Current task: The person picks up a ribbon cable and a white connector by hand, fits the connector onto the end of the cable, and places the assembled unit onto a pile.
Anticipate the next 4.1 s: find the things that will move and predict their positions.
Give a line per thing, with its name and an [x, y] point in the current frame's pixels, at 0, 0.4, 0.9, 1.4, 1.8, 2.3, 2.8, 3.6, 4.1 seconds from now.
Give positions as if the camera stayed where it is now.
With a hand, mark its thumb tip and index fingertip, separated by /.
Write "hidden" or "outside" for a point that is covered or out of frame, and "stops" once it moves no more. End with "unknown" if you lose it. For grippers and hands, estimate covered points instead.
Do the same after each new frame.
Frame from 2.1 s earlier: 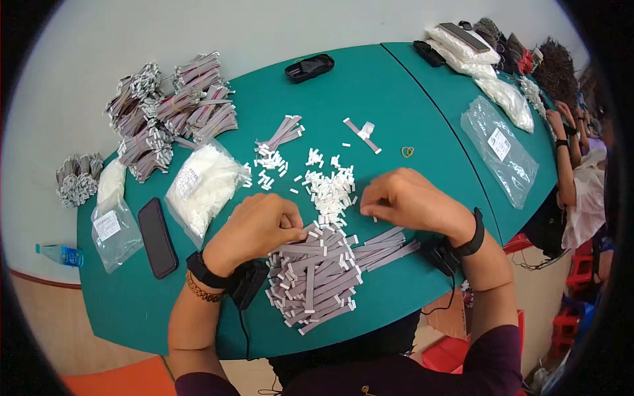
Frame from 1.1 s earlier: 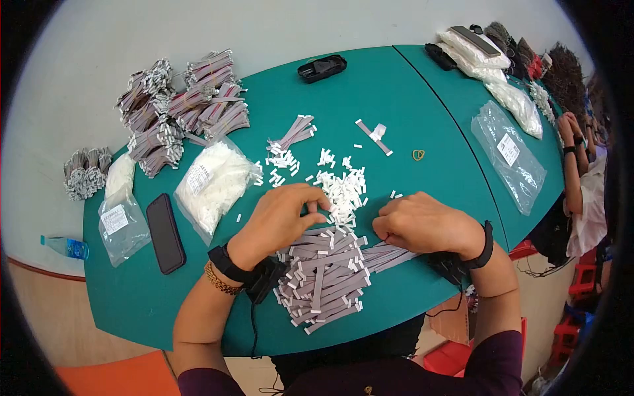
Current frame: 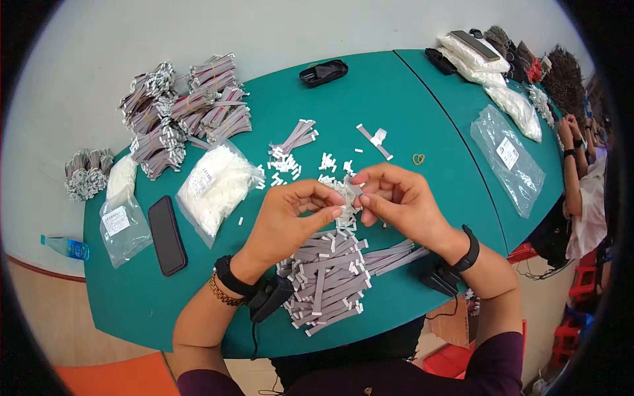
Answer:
grey ribbon cable: [365, 201] [370, 204] [360, 195] [368, 203] [360, 200] [354, 204] [358, 220] stops
left hand: [338, 214]/[338, 202] [341, 214]/[342, 203] [344, 215]/[339, 196] [342, 211]/[349, 195] [331, 209]/[336, 200] [344, 213]/[344, 201] [345, 214]/[346, 206] [344, 211]/[348, 206] [341, 208]/[345, 201]
right hand: [364, 200]/[355, 184] [364, 202]/[356, 178] [366, 202]/[357, 177] [356, 210]/[350, 206] [365, 195]/[351, 207] [357, 211]/[347, 213] [358, 214]/[346, 217] [360, 210]/[348, 215] [359, 209]/[347, 210]

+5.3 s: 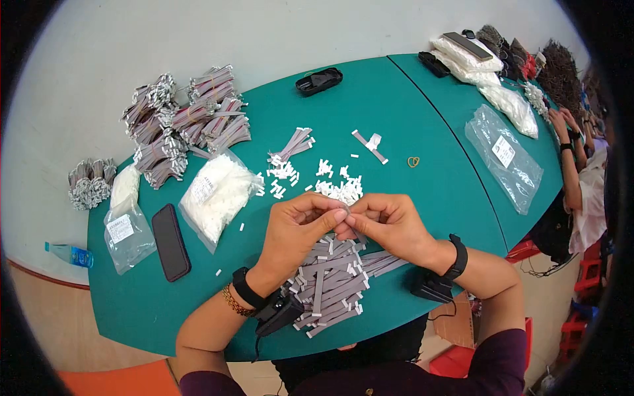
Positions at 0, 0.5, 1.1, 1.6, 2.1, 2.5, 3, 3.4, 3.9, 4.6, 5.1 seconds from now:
grey ribbon cable: [355, 224] [354, 225] [350, 214] [350, 214] [350, 219] [355, 230] [347, 215] stops
left hand: [340, 216]/[343, 208] [342, 214]/[344, 210] [343, 216]/[344, 211] [341, 215]/[343, 209] [342, 215]/[343, 210] [343, 215]/[344, 210] [337, 216]/[339, 211] [337, 215]/[339, 213] [341, 212]/[343, 206] [342, 214]/[345, 211] [331, 205]/[336, 198]
right hand: [351, 218]/[344, 221] [354, 216]/[343, 221] [354, 221]/[347, 219] [355, 219]/[358, 215] [354, 219]/[356, 215] [355, 220]/[352, 221] [349, 222]/[341, 223] [349, 218]/[343, 225] [354, 213]/[348, 221] stops

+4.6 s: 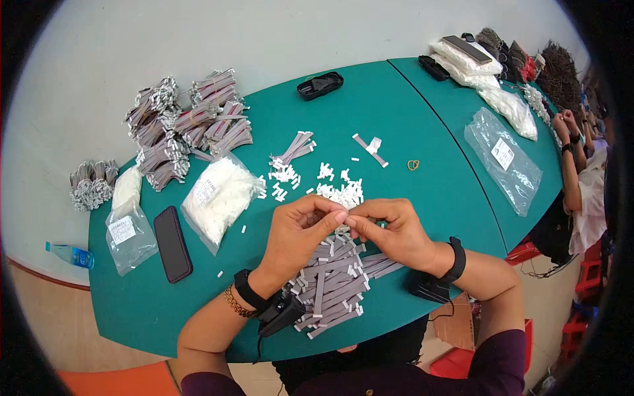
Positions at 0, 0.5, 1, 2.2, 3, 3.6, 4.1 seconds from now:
small white connector: hidden [333, 206] [339, 210] [343, 217] stops
left hand: [342, 216]/[345, 213] [332, 207]/[337, 201] [332, 209]/[337, 203] [338, 215]/[343, 208] [339, 217]/[344, 209] stops

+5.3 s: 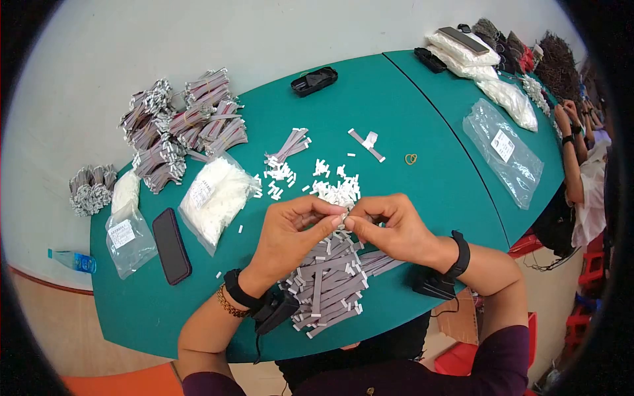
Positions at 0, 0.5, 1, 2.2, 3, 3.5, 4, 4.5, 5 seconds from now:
grey ribbon cable: [348, 219] [348, 219] [343, 223] [341, 223] [343, 223] [349, 199] [368, 206] [353, 224] [356, 228]
small white connector: [344, 217] [343, 215] [339, 221] [338, 220] [367, 189] [384, 169] [369, 239] [370, 245] [370, 251]
left hand: [338, 220]/[343, 210] [336, 214]/[342, 209] [336, 216]/[330, 228] [339, 215]/[333, 232] [339, 218]/[333, 230] [331, 216]/[329, 215] [345, 217]/[344, 201] [344, 220]/[345, 215] [342, 217]/[344, 214]
right hand: [349, 223]/[354, 234] [349, 218]/[351, 232] [345, 225]/[346, 235] [345, 227]/[348, 242] [345, 226]/[349, 241] [370, 180]/[370, 185] [369, 199]/[360, 212] [351, 224]/[344, 235] [353, 222]/[347, 234]

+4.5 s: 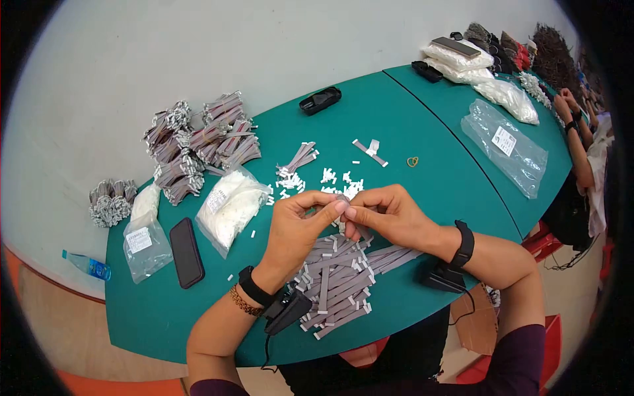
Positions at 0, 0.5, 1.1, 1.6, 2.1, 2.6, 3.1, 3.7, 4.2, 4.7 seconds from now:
small white connector: hidden hidden hidden hidden hidden [312, 206] [328, 204] [335, 213] stops
left hand: [343, 207]/[345, 204] [342, 204]/[345, 204] [338, 202]/[340, 204] [340, 206]/[344, 207] [336, 203]/[339, 197] [307, 208]/[306, 201] [326, 204]/[329, 198] [329, 211]/[336, 204] [334, 211]/[340, 206] [334, 212]/[340, 206]

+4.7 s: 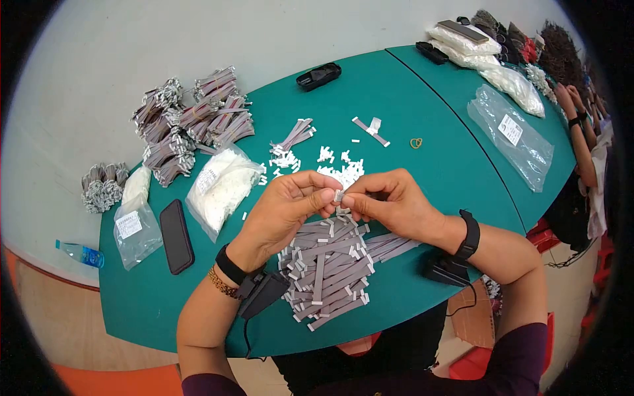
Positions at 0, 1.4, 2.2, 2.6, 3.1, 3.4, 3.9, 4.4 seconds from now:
grey ribbon cable: [343, 199] [348, 200] [347, 196] [346, 204] [343, 199] [339, 195] [331, 192] [321, 225]
small white connector: [336, 196] [343, 197] [342, 193] [341, 195] [339, 197] [329, 191] [313, 186] hidden
left hand: [332, 194]/[339, 187] [339, 198]/[342, 188] [333, 184]/[340, 197] [343, 194]/[330, 215] [337, 186]/[325, 211] [328, 177]/[322, 201] [312, 177]/[303, 194] [305, 184]/[307, 171]
right hand: [348, 202]/[345, 210] [349, 201]/[355, 216] [351, 198]/[357, 213] [348, 205]/[354, 219] [347, 200]/[351, 216] [348, 199]/[353, 217] [348, 198]/[350, 208] [348, 213]/[353, 210]

